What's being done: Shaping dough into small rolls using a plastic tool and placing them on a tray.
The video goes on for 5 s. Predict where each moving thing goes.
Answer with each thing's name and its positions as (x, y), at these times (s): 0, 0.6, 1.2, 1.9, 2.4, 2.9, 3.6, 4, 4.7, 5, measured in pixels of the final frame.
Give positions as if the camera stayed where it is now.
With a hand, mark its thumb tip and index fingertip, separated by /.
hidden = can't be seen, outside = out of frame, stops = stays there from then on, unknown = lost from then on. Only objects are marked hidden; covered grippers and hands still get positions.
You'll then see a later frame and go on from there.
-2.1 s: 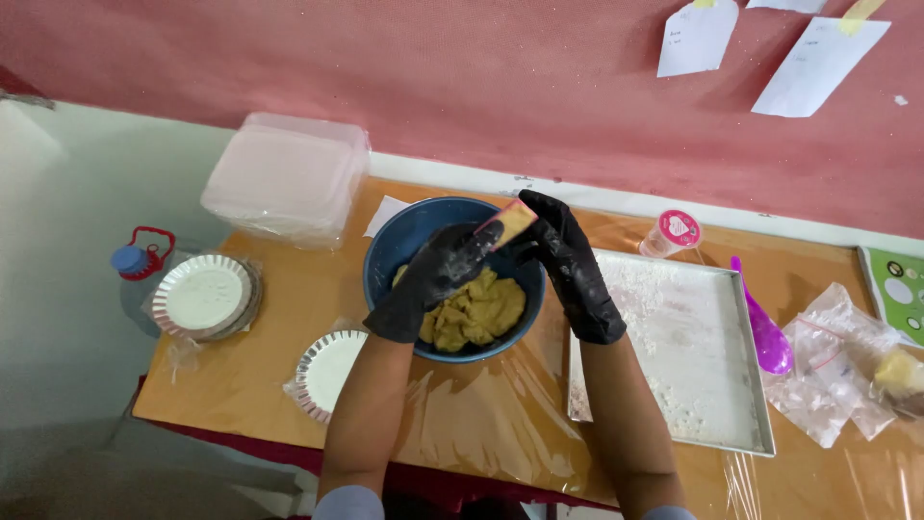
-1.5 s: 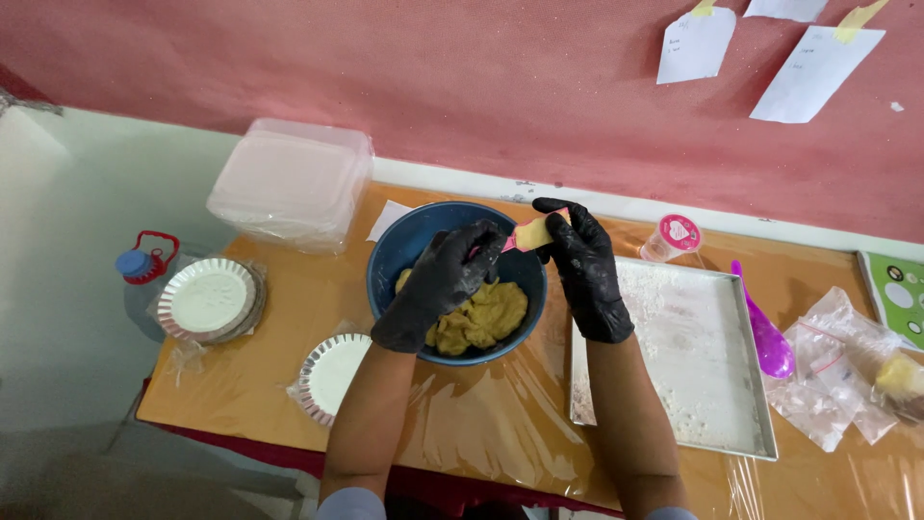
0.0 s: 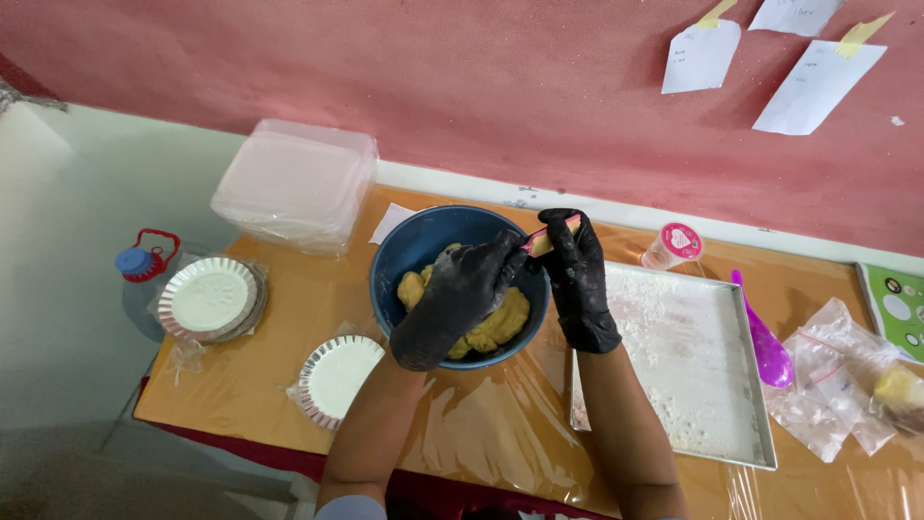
left hand: (523, 258)/(518, 232) (519, 255)/(513, 234) (521, 256)/(516, 228) (522, 259)/(514, 229) (509, 248)/(504, 232) (504, 248)/(498, 228) (514, 250)/(506, 229) (516, 250)/(511, 230) (520, 253)/(513, 234) (520, 256)/(515, 238)
right hand: (552, 221)/(542, 216) (556, 220)/(546, 218) (536, 226)/(545, 212) (529, 231)/(544, 214) (525, 246)/(543, 207) (536, 238)/(585, 183) (519, 241)/(565, 189) (522, 238)/(563, 190) (548, 229)/(564, 194) (542, 227)/(562, 193)

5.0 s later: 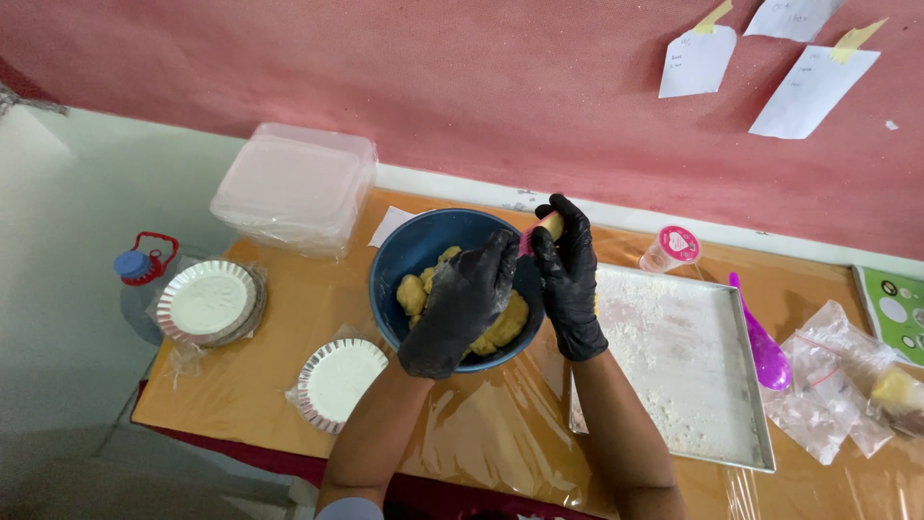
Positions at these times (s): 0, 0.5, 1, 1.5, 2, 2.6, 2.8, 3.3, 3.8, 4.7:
left hand: (518, 257)/(513, 239) (501, 249)/(496, 231) (511, 254)/(502, 230) (509, 253)/(503, 234) (507, 249)/(501, 231) (506, 251)/(501, 232) (507, 248)/(504, 232) (490, 244)/(491, 230) stops
right hand: (541, 228)/(560, 195) (542, 227)/(552, 193) (534, 230)/(549, 194) (545, 223)/(571, 191) (552, 217)/(554, 197) (548, 220)/(563, 191) (538, 222)/(551, 195) (551, 218)/(544, 201) (554, 218)/(553, 197) (560, 214)/(561, 214)

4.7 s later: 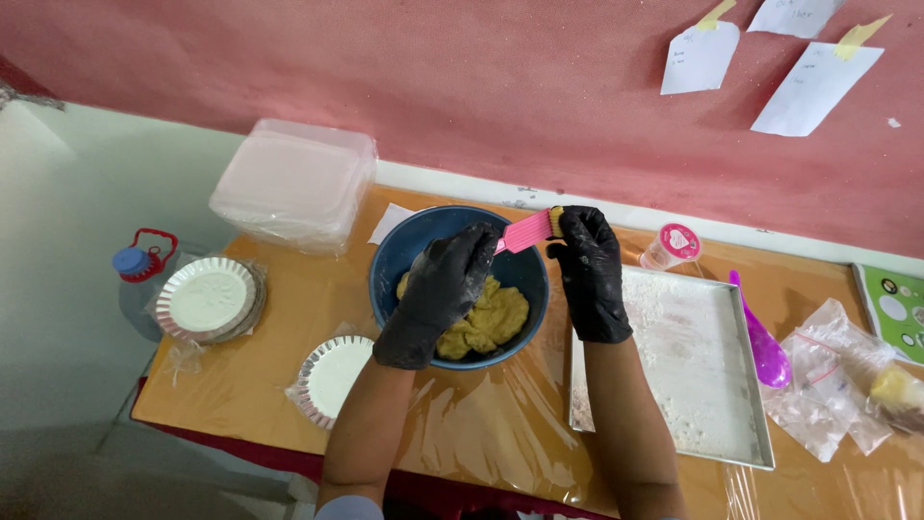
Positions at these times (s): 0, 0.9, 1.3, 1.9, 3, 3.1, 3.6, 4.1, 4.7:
pink ridged plastic paddle: (525, 231) (506, 214) (493, 204) (500, 213) (501, 209) (496, 208) (459, 223) (444, 216) (443, 236)
small yellow dough piece: (556, 221) (565, 224) (582, 240) (579, 319) (576, 317) (576, 317) (576, 317) (576, 317) hidden
left hand: (492, 240)/(493, 228) (475, 229)/(467, 215) (461, 221)/(458, 209) (472, 230)/(467, 215) (471, 228)/(465, 214) (468, 229)/(460, 212) (441, 230)/(429, 220) (430, 214)/(412, 215) (448, 208)/(424, 199)
right hand: (561, 213)/(562, 213) (556, 229)/(563, 216) (575, 249)/(591, 227) (584, 327)/(584, 311) (603, 306)/(605, 293) (591, 303)/(591, 291) (491, 305)/(489, 281) (463, 301)/(465, 283) (482, 279)/(486, 261)

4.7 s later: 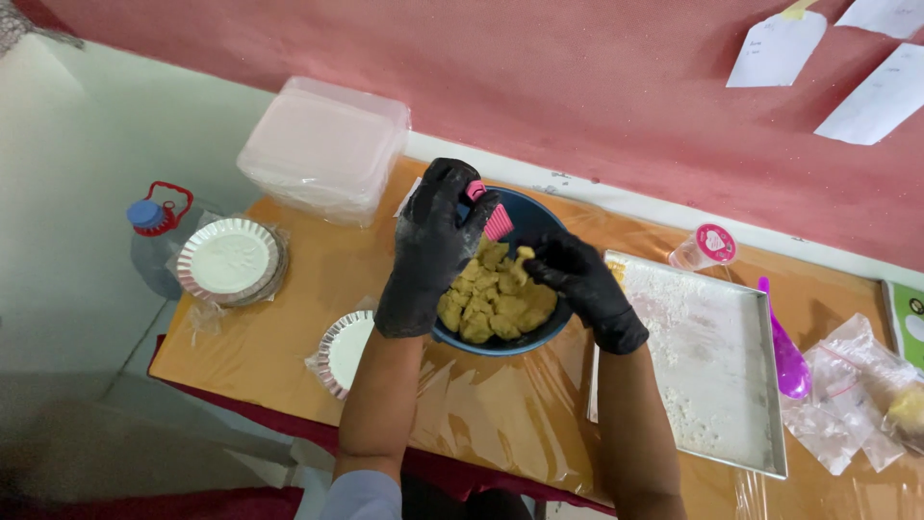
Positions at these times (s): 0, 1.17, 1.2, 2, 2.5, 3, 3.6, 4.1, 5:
pink ridged plastic paddle: (494, 218) (553, 220) (553, 219) (542, 247) (546, 244) (564, 227) (572, 232) stops
small yellow dough piece: (524, 256) (573, 223) (573, 223) (562, 250) (562, 249) (564, 227) (569, 235) stops
left hand: (503, 189)/(477, 177) (537, 208)/(525, 218) (537, 208)/(525, 218) (554, 260)/(550, 239) (555, 249)/(557, 238) (555, 230)/(555, 213) (577, 255)/(581, 212) (570, 257)/(566, 222) (566, 238)/(568, 222)
right hand: (521, 265)/(526, 247) (574, 229)/(591, 211) (577, 228)/(593, 210) (553, 259)/(566, 236) (562, 262)/(567, 235) (581, 239)/(608, 193) (590, 227)/(625, 179) (578, 233)/(606, 193) (579, 231)/(604, 196)

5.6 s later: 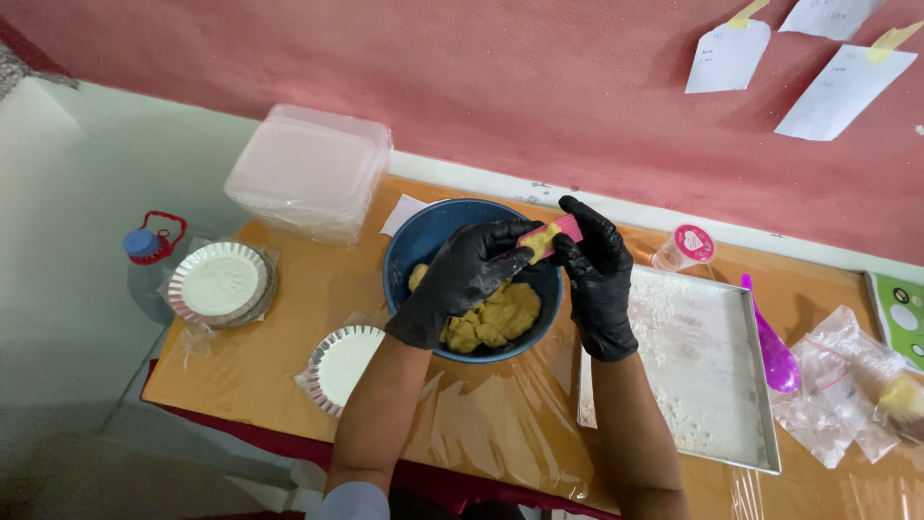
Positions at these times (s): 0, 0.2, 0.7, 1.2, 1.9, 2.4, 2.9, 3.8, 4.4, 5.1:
right hand: (558, 234)/(579, 200) (552, 236)/(573, 202) (554, 239)/(575, 203) (554, 243)/(572, 207) (559, 240)/(574, 205) (551, 248)/(548, 223) (547, 248)/(553, 220) (545, 237)/(563, 214) (561, 244)/(580, 211) (557, 239)/(574, 208)

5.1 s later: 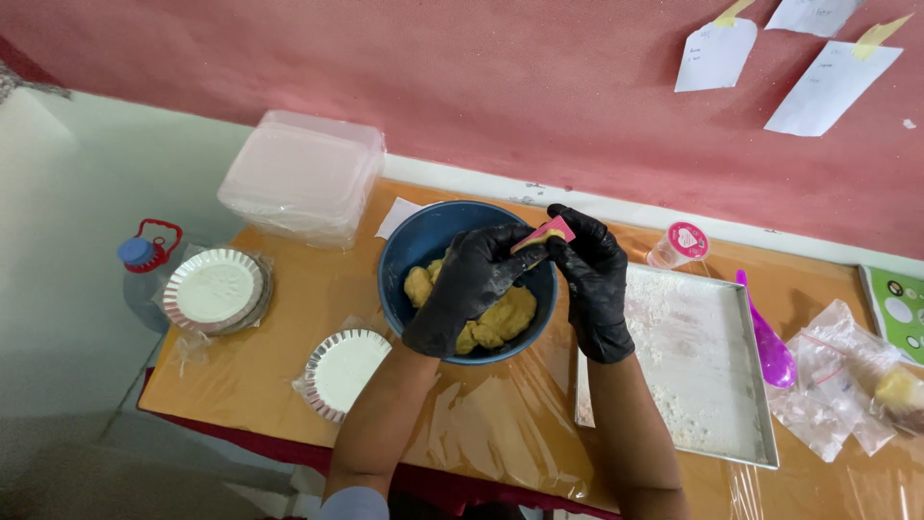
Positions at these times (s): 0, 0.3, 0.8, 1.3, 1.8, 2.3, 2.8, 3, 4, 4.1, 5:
pink ridged plastic paddle: (543, 233) (542, 245) (541, 245) (520, 212) (506, 211) (494, 213) (496, 211) (493, 212) stops
small yellow dough piece: (546, 238) (543, 249) (541, 248) (520, 209) (504, 205) (494, 211) (496, 209) (493, 211) stops
left hand: (547, 250)/(541, 239) (534, 269)/(527, 247) (539, 264)/(533, 242) (518, 217)/(508, 202) (516, 213)/(502, 199) (498, 204)/(492, 204) (503, 207)/(494, 194) (501, 208)/(488, 188) (508, 220)/(504, 207) (506, 220)/(502, 210) (512, 230)/(497, 202)
right hand: (550, 239)/(567, 208) (554, 242)/(567, 220) (547, 243)/(561, 215) (546, 241)/(554, 207) (490, 258)/(499, 224) (516, 253)/(510, 224) (516, 253)/(508, 220) (514, 258)/(505, 222) (507, 266)/(505, 229) (498, 262)/(499, 231) (506, 250)/(501, 229)

